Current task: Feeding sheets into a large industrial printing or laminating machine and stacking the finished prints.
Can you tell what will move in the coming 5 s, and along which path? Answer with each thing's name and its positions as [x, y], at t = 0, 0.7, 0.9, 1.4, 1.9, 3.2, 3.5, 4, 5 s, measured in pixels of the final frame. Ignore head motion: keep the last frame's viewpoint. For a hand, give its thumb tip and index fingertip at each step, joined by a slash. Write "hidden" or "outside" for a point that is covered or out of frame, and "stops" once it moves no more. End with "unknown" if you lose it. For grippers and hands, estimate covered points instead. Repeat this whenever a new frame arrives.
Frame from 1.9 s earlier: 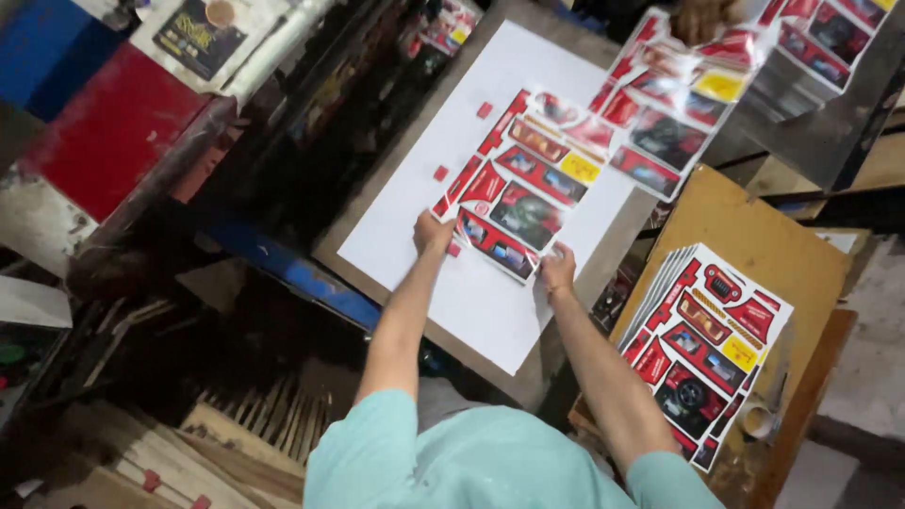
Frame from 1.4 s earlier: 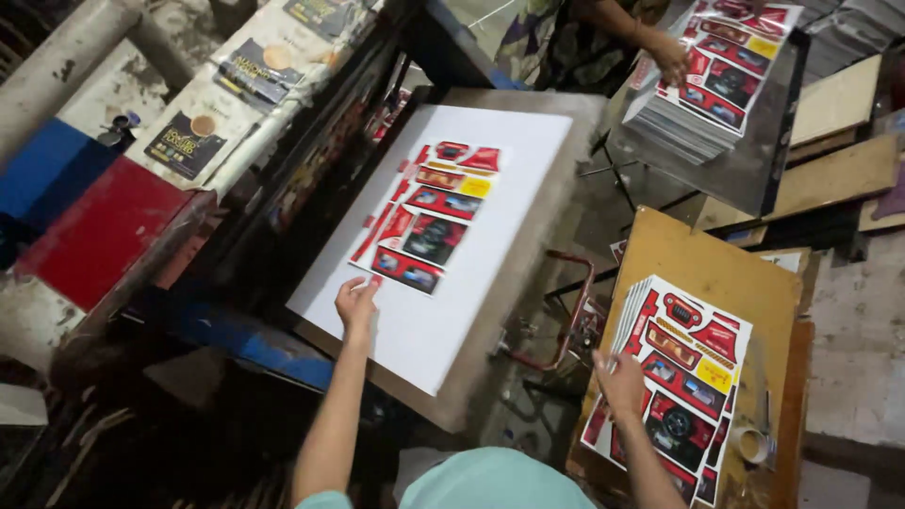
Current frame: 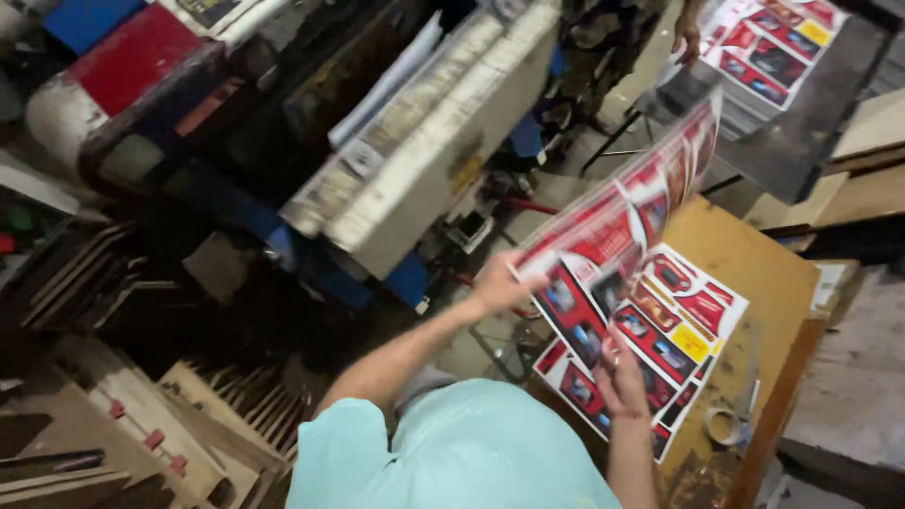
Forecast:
red printed sticker sheet: [615, 240] [469, 150] [462, 142] hidden hidden [750, 33] stops
red printed sticker sheet: [662, 346] [662, 346] [662, 346] [662, 346] [627, 336] [605, 336] [594, 328] [625, 323] [661, 312]
left hand: [544, 285]/[542, 270] [417, 187]/[404, 184] [399, 190]/[391, 190] [459, 236]/[457, 226] [561, 366]/[553, 332] [542, 355]/[532, 343] [524, 342]/[522, 340] [568, 354]/[565, 341] [609, 332]/[621, 311]
right hand: [604, 347]/[605, 325] [501, 243]/[508, 228] [524, 237]/[529, 226] [546, 345]/[565, 356] [574, 363]/[593, 363] [560, 378]/[590, 378] [609, 385]/[620, 392] [597, 378]/[631, 401] [639, 371]/[629, 358]

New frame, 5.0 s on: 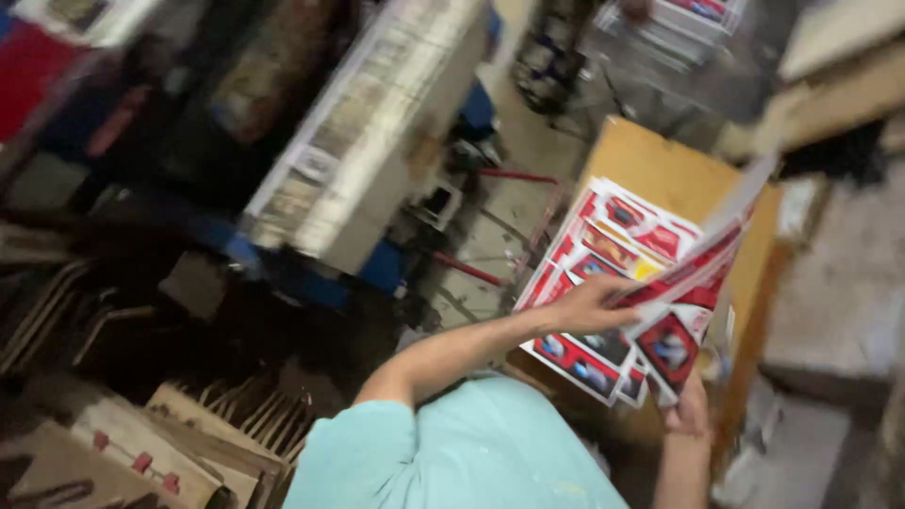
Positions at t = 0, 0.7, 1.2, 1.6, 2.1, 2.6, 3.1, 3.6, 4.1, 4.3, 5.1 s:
red printed sticker sheet: [689, 290] [483, 125] outside stops
red printed sticker sheet: [601, 276] [601, 276] [601, 276] [635, 299] [640, 300] [620, 143] [435, 88] outside stops
red printed sticker sheet: hidden hidden hidden hidden hidden [641, 278] [641, 278] [641, 278] [641, 278] [624, 282] [569, 71]
left hand: [632, 312]/[645, 289] [416, 154]/[404, 152] [386, 163]/[385, 157] [521, 303]/[523, 289] [608, 310]/[604, 299] [500, 206]/[502, 197] [396, 142]/[387, 143] [352, 136]/[350, 131] [522, 280]/[525, 270] [571, 325]/[574, 310] [471, 172]/[472, 160]
right hand: [667, 348]/[657, 334] [501, 187]/[512, 178] [545, 290]/[578, 301] [551, 298]/[558, 300] [616, 335]/[623, 333] [593, 276]/[604, 256] [484, 185]/[496, 174] [559, 264]/[588, 272] [554, 289]/[568, 298] [568, 290]/[570, 286] [577, 230]/[594, 208]

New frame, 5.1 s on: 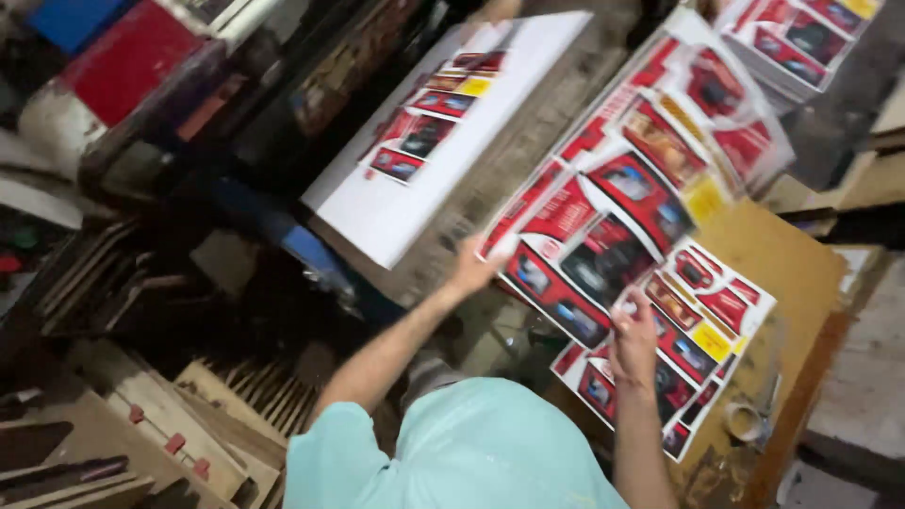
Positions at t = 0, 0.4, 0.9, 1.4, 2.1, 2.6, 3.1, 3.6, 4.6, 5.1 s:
red printed sticker sheet: [629, 191] [473, 171] outside stops
red printed sticker sheet: [679, 346] [679, 346] [679, 346] [679, 346] [642, 292] [506, 125] [464, 145] outside stops
red printed sticker sheet: hidden hidden hidden hidden [667, 321] [667, 321] [667, 321] [667, 321] [630, 274] [488, 113]
left hand: [507, 257]/[506, 243] [409, 203]/[397, 201] [382, 200]/[375, 194] [532, 309]/[533, 297] [635, 326]/[634, 293] [417, 193]/[413, 186] [400, 183]/[392, 181] [391, 198]/[392, 193] [607, 313]/[609, 292] [412, 184]/[409, 180]
right hand: [613, 312]/[626, 288] [502, 235]/[515, 226] [573, 296]/[602, 304] [574, 323]/[586, 332] [639, 370]/[628, 358] [509, 229]/[518, 211] [499, 213]/[502, 197] [568, 336]/[592, 340] [629, 365]/[625, 347] [508, 215]/[515, 202]

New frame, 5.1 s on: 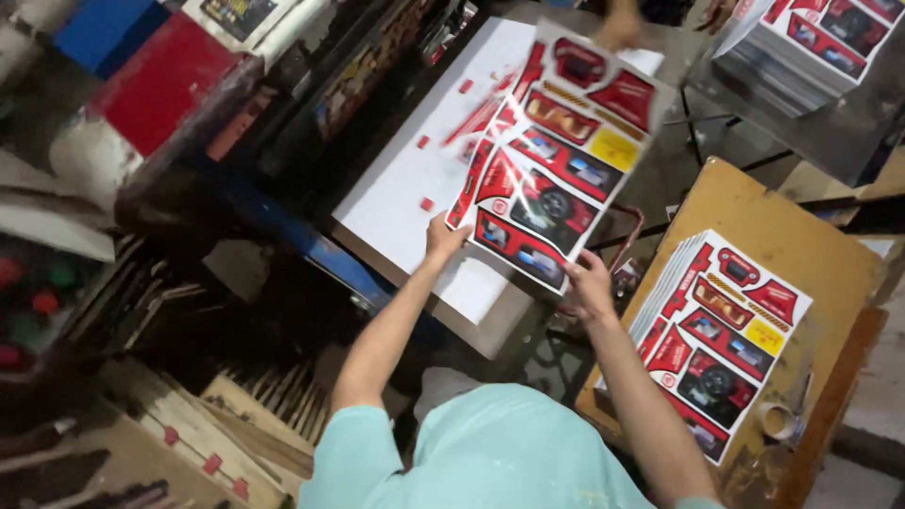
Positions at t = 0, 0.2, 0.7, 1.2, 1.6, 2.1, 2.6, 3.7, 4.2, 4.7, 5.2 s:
red printed sticker sheet: [554, 158] [531, 183] [824, 25] stops
red printed sticker sheet: [714, 346] [714, 346] [714, 346] [714, 346] [696, 364] [692, 353] [705, 377] [715, 381] [729, 383] [659, 246] [497, 135]
left hand: [471, 229]/[466, 224] [459, 212]/[451, 209] [424, 219]/[414, 213] [579, 338]/[576, 326] [625, 400]/[602, 347] [634, 384]/[630, 370] [634, 374]/[625, 385] [587, 364]/[585, 358] [638, 366]/[638, 358] [545, 272]/[542, 255] [451, 182]/[440, 181]
right hand: [569, 266]/[574, 250] [548, 250]/[559, 237] [621, 306]/[627, 305] [619, 391]/[642, 394] [639, 380]/[672, 381] [664, 407]/[679, 396] [641, 413]/[646, 397] [615, 421]/[629, 402] [654, 419]/[667, 407] [642, 335]/[642, 305] [539, 226]/[548, 211]

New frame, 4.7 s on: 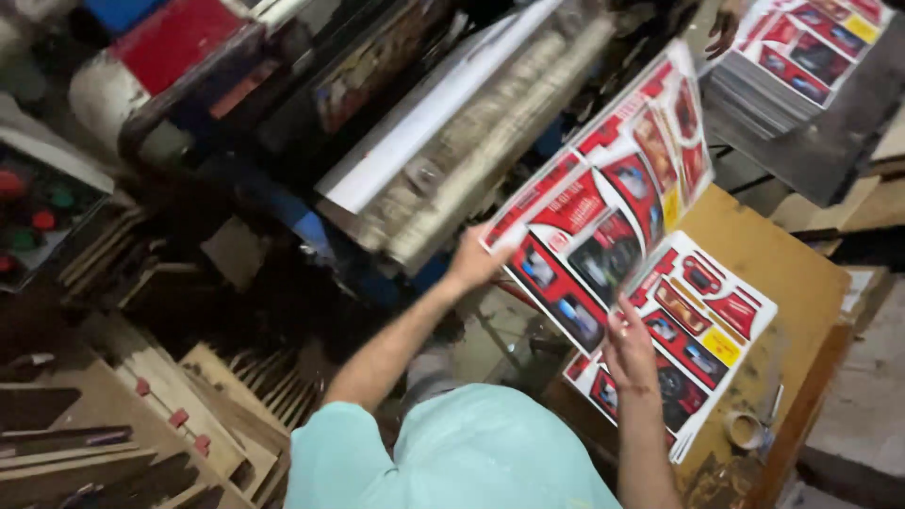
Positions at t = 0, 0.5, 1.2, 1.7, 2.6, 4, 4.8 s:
red printed sticker sheet: [608, 205] [504, 149] [805, 26] stops
red printed sticker sheet: [682, 344] [682, 344] [682, 344] [660, 352] [558, 149] hidden hidden
red printed sticker sheet: hidden hidden hidden hidden [678, 327] [678, 327] [654, 262]
left hand: [516, 250]/[516, 234] [441, 171]/[432, 171] [428, 207]/[429, 202] [589, 405]/[596, 383] [469, 204]/[470, 192] [560, 327]/[561, 318] [611, 283]/[615, 267]
right hand: [610, 321]/[613, 295] [525, 221]/[535, 208] [567, 363]/[598, 366] [585, 361]/[594, 364] [564, 257]/[569, 238] [579, 342]/[592, 347] [635, 347]/[628, 326]

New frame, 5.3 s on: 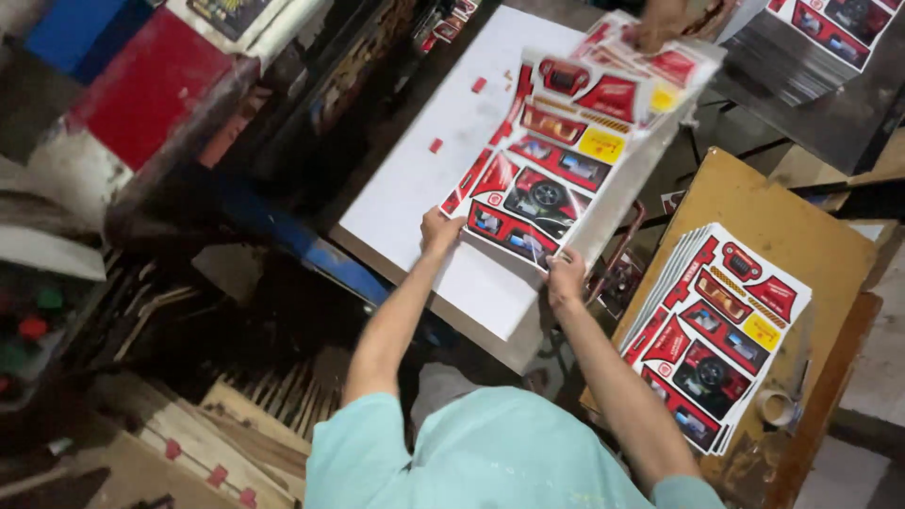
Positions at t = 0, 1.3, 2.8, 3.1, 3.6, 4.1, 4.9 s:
red printed sticker sheet: [549, 163] hidden [856, 36] stops
red printed sticker sheet: [714, 339] [714, 339] [686, 369] [736, 350] [656, 360] [666, 354] [587, 173]
left hand: [466, 220]/[459, 213] [613, 406]/[615, 391] [614, 390]/[608, 365] [635, 422]/[646, 377] [585, 371]/[587, 365] [659, 375]/[656, 353] [491, 239]/[486, 231]
right hand: [550, 257]/[561, 244] [619, 380]/[626, 384] [852, 475]/[855, 481] [665, 423]/[668, 407] [646, 433]/[663, 423] [653, 430]/[666, 422] [586, 288]/[596, 268]

